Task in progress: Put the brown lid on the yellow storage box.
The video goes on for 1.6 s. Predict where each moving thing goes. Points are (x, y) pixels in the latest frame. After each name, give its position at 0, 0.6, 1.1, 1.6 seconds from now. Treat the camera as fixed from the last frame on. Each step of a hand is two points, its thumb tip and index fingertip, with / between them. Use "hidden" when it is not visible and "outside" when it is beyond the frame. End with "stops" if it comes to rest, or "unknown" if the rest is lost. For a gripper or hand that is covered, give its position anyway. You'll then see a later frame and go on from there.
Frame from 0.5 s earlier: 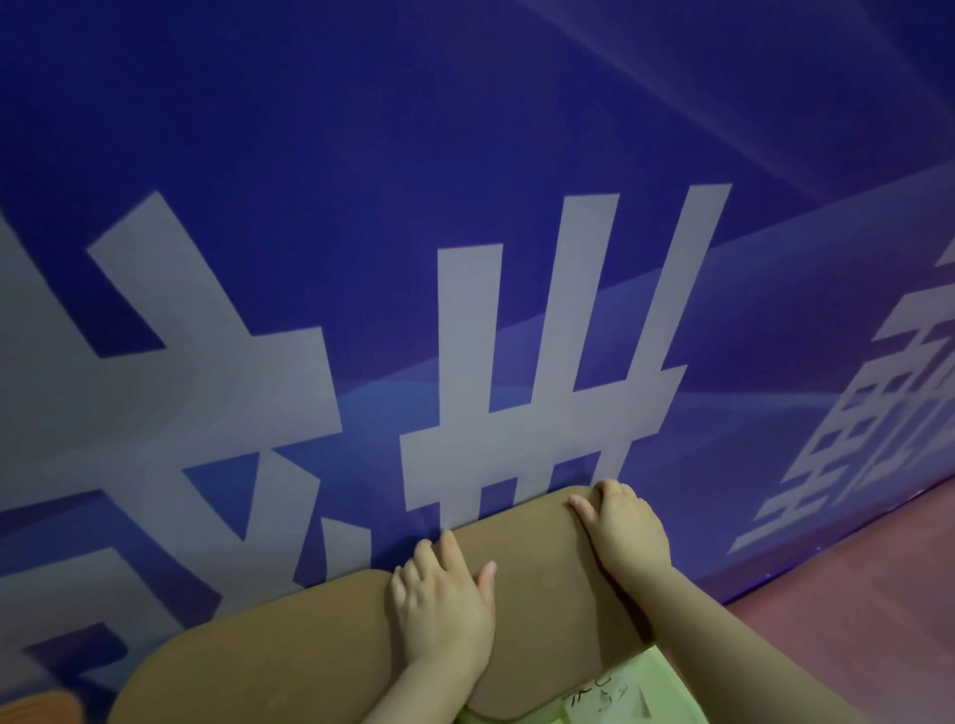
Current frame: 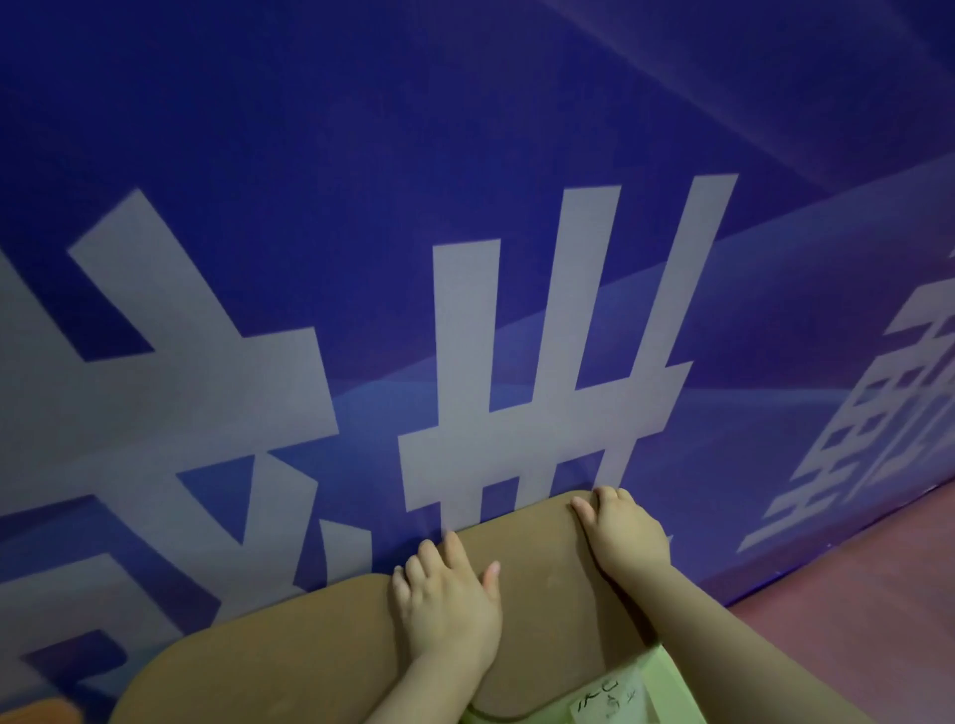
left hand: (490, 554)/(442, 520) (513, 600)/(465, 595) (555, 619)/(506, 551) (557, 630)/(504, 551)
right hand: (577, 489)/(592, 496) (577, 494)/(592, 481) (584, 531)/(607, 494) (586, 527)/(608, 494)

